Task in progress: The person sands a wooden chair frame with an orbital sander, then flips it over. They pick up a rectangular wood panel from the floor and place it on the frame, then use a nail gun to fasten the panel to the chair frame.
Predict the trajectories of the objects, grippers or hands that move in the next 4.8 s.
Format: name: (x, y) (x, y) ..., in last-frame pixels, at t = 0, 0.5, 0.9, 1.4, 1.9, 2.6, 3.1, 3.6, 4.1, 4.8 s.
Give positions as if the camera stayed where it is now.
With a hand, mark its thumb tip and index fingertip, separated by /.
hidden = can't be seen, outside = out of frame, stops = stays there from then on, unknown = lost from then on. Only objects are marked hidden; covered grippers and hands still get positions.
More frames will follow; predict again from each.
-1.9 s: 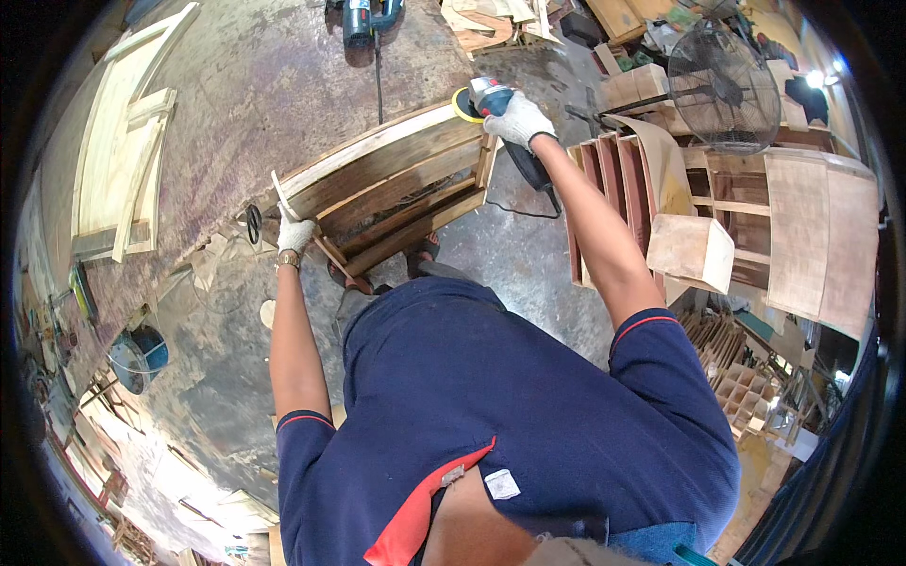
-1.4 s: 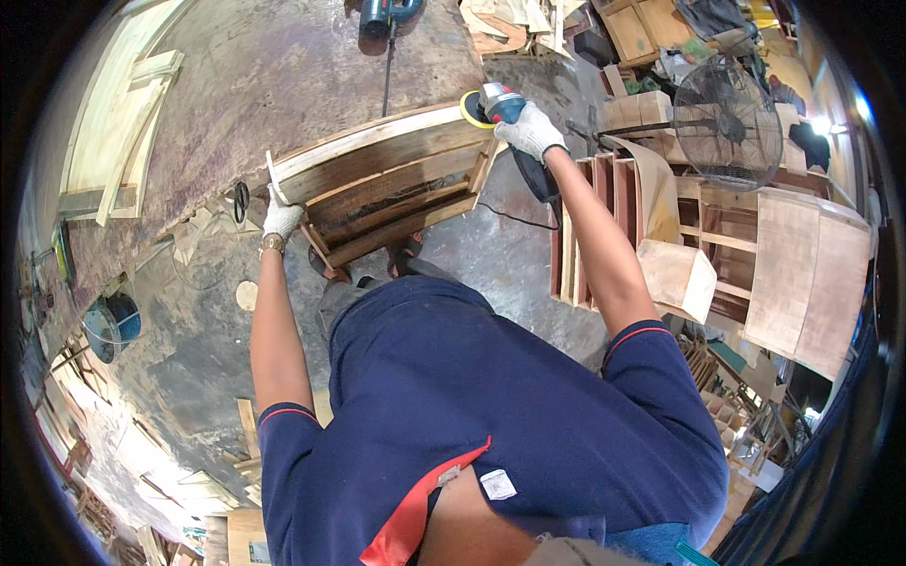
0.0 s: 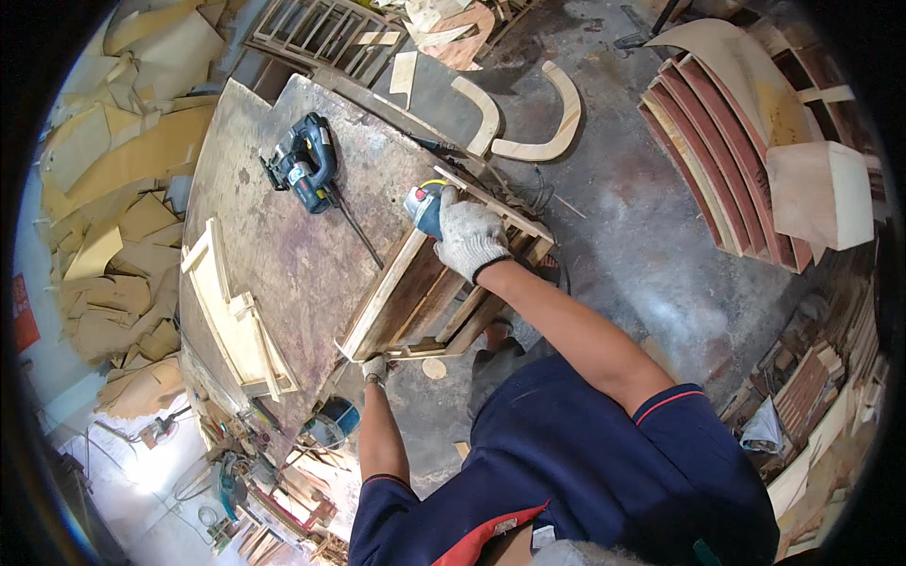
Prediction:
slatted wooden chair frame: (425, 290) (429, 300) (455, 295) (456, 299) (451, 301) (451, 302) (451, 300) stops
blue sander with yellow pad: (429, 209) (438, 216) (455, 203) (455, 205) (455, 209) (452, 207) (453, 209) (442, 229) (454, 211) (449, 204)
right hand: (440, 244)/(456, 200) (456, 253)/(468, 199) (478, 233)/(483, 179) (481, 237)/(483, 179) (482, 239)/(485, 189) (478, 236)/(481, 188) (481, 238)/(482, 188) (469, 258)/(473, 208) (475, 239)/(480, 189) (473, 234)/(482, 186)

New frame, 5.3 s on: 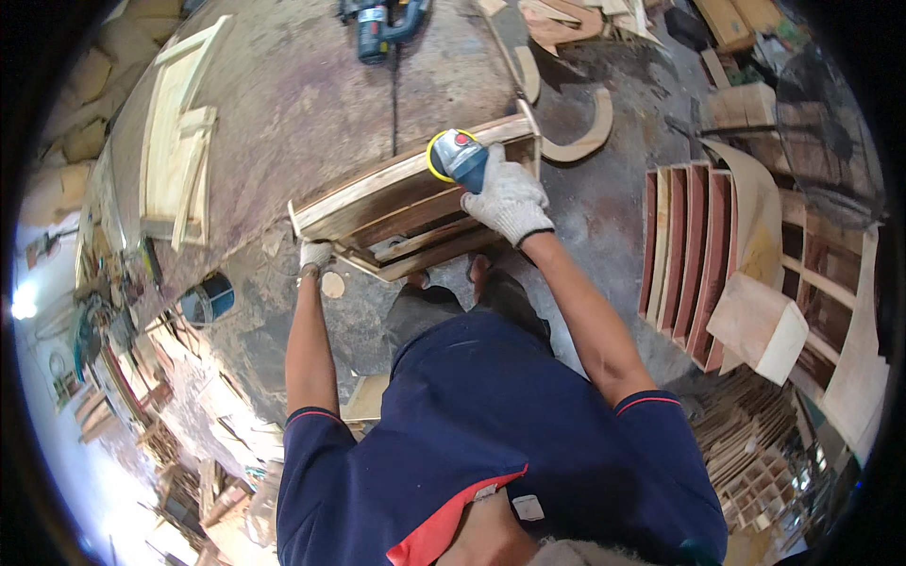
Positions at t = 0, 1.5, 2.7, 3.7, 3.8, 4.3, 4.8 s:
blue sander with yellow pad: (463, 160) (430, 177) (496, 149) (509, 146) (506, 147) (519, 140) (402, 189)
left hand: (330, 241)/(332, 240) (336, 234)/(337, 226) (327, 234)/(330, 223) (325, 234)/(322, 219) (327, 232)/(324, 218) (332, 233)/(333, 225) (340, 241)/(338, 228)
right hand: (471, 196)/(498, 159) (435, 220)/(469, 171) (491, 185)/(526, 161) (498, 182)/(544, 158) (498, 182)/(540, 157) (510, 173)/(550, 159) (410, 228)/(438, 187)

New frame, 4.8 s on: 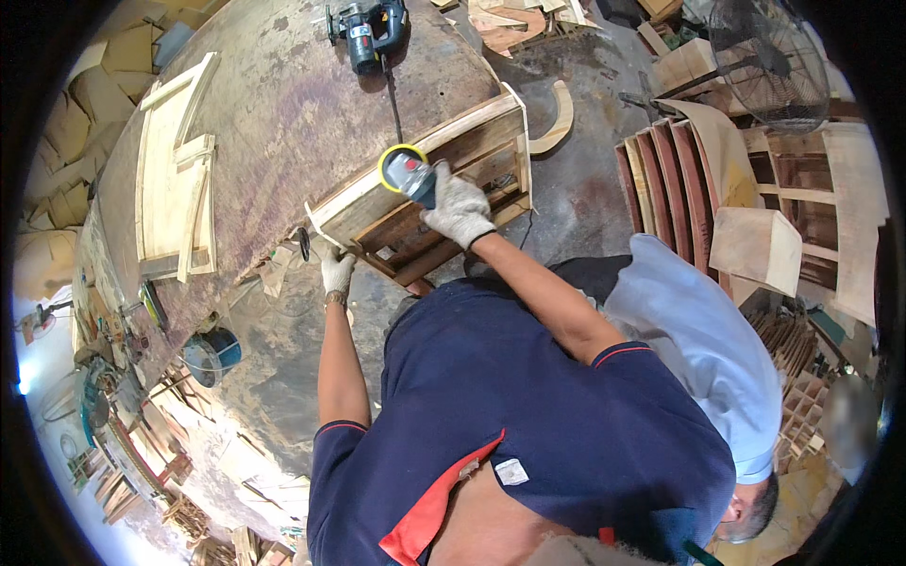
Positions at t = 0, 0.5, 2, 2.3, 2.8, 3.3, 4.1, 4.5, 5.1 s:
slatted wooden chair frame: (418, 205) (432, 188) stops
blue sander with yellow pad: (412, 177) (503, 136) (614, 216) (588, 201) (530, 211) (513, 273) (495, 324) (494, 317) (496, 299)
worn white sanding disc: hidden hidden (623, 163) (588, 138) (548, 148) (564, 247) (533, 327) (536, 319) (541, 294)
left hand: (350, 254)/(345, 244) (383, 356)/(376, 355) (555, 258)/(542, 235) (584, 256)/(571, 239) (524, 282)/(514, 272) (475, 321)/(474, 298) (453, 339)/(444, 326) (450, 336)/(449, 319) (449, 328)/(450, 308)
right hand: (426, 212)/(445, 170) (503, 169)/(532, 131) (637, 218)/(600, 191) (607, 202)/(574, 198) (522, 216)/(512, 205) (489, 280)/(496, 267) (481, 308)/(477, 306) (481, 302)/(478, 296) (476, 288)/(477, 288)

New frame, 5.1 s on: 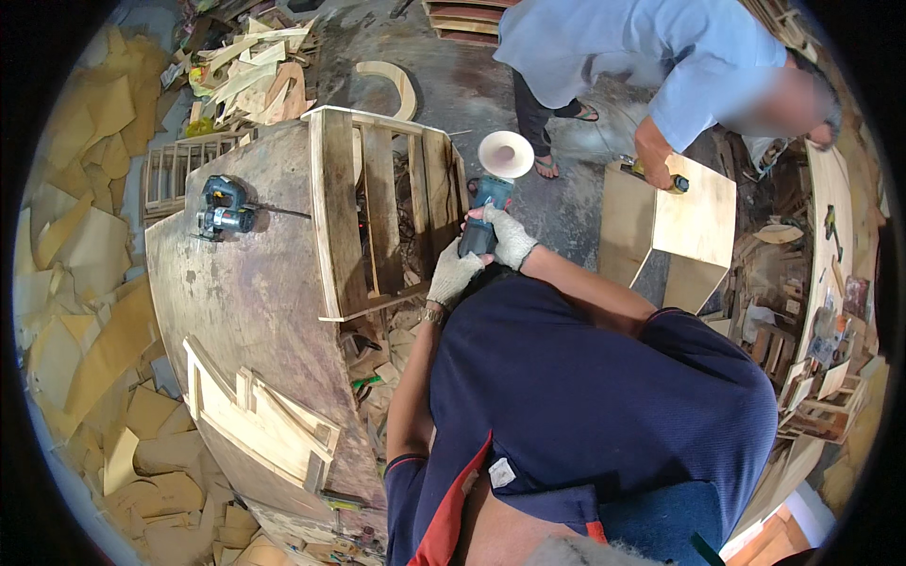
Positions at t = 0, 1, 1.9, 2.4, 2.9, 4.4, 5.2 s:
blue sander with yellow pad: (490, 200) (470, 196) (469, 199) (476, 180) (447, 151) (404, 195) (396, 179)
worn white sanding disc: (505, 154) (476, 149) (472, 150) (466, 137) (398, 114) (302, 237) (447, 338)
left hand: (491, 257)/(478, 246) (477, 253)/(465, 240) (440, 224)/(426, 220) (464, 173)/(447, 160) (423, 147)/(411, 145) (284, 265)/(289, 273) (443, 359)/(447, 357)
right hand: (471, 213)/(472, 212) (451, 213)/(454, 211) (451, 212)/(452, 209) (456, 200)/(453, 193) (430, 180)/(434, 166) (409, 224)/(410, 198) (412, 206)/(409, 193)

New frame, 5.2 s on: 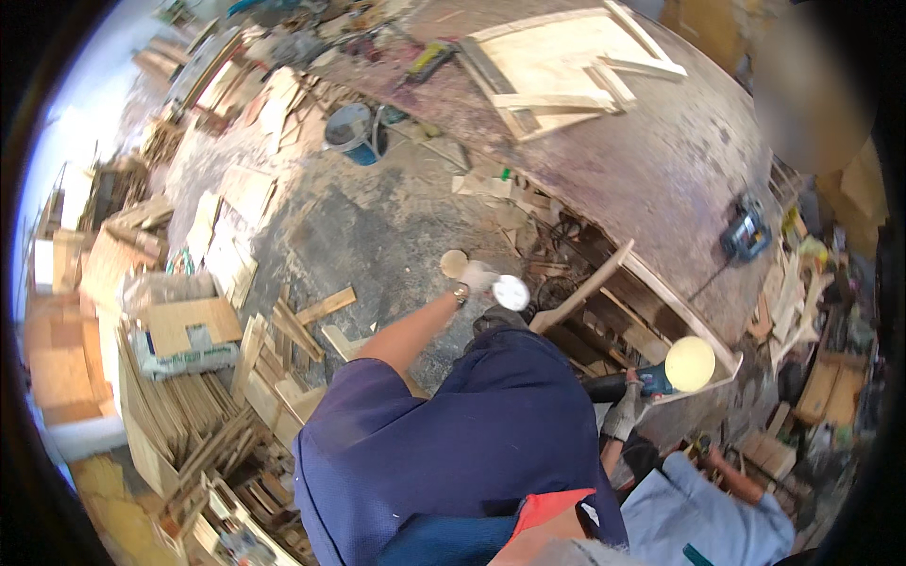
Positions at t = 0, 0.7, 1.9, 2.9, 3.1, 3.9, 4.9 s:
blue sander with yellow pad: (654, 378) (653, 369) (627, 464) (744, 387) (754, 332) (748, 299) hidden
left hand: (495, 274)/(493, 275) (471, 299)/(465, 306) (702, 281)/(694, 254) (674, 237)/(665, 218) (677, 244)/(669, 221) (684, 255)/(680, 226) (689, 251)/(683, 222)
right hand: (630, 372)/(637, 373) (632, 359)/(643, 359) (625, 450)/(624, 457) (741, 386)/(734, 388) (751, 337)/(744, 338) (739, 305)/(748, 300) (708, 316)/(708, 316)

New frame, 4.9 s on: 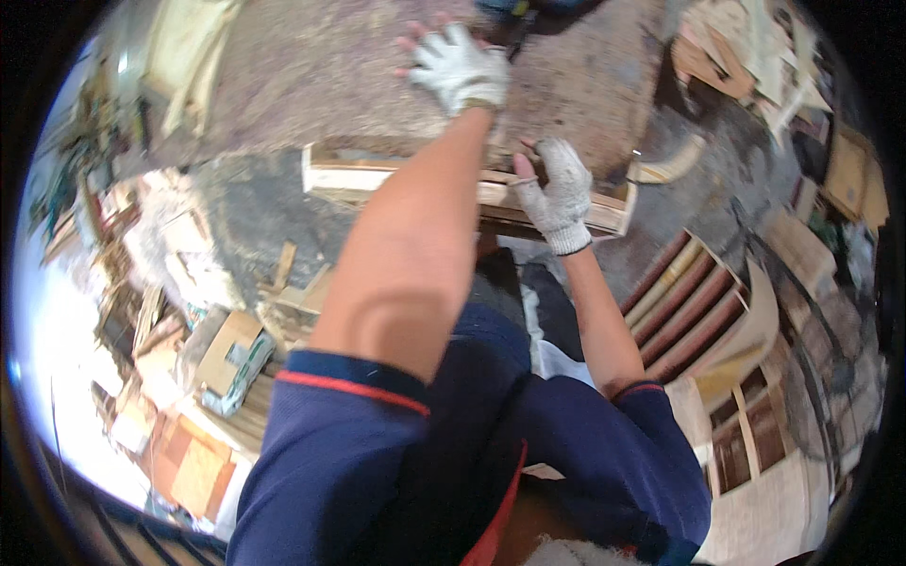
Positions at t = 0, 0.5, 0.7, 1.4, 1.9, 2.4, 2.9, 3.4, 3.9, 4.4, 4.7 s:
slatted wooden chair frame: (488, 198) (498, 185) (493, 190) (474, 243) (465, 258) (475, 269) (479, 255) (411, 283) (317, 310) (271, 325) (209, 310)
left hand: (482, 42)/(438, 14) (495, 33)/(451, 6) (510, 33)/(464, 10) (367, 234)/(376, 238) (367, 238)/(402, 230) (342, 249)/(351, 233) (361, 216)/(372, 210) (305, 302)/(313, 302) (351, 394)/(361, 389) (346, 372)/(351, 361) (306, 355)/(315, 347)
right hand: (519, 149)/(533, 140) (516, 125)/(539, 137) (520, 135)/(546, 148) (529, 230)/(555, 227) (514, 277)/(533, 275) (659, 287)/(628, 268) (629, 262)/(601, 283) (563, 207)/(560, 248) (216, 275)/(224, 285) (179, 398)/(184, 385) (124, 468)/(123, 449)

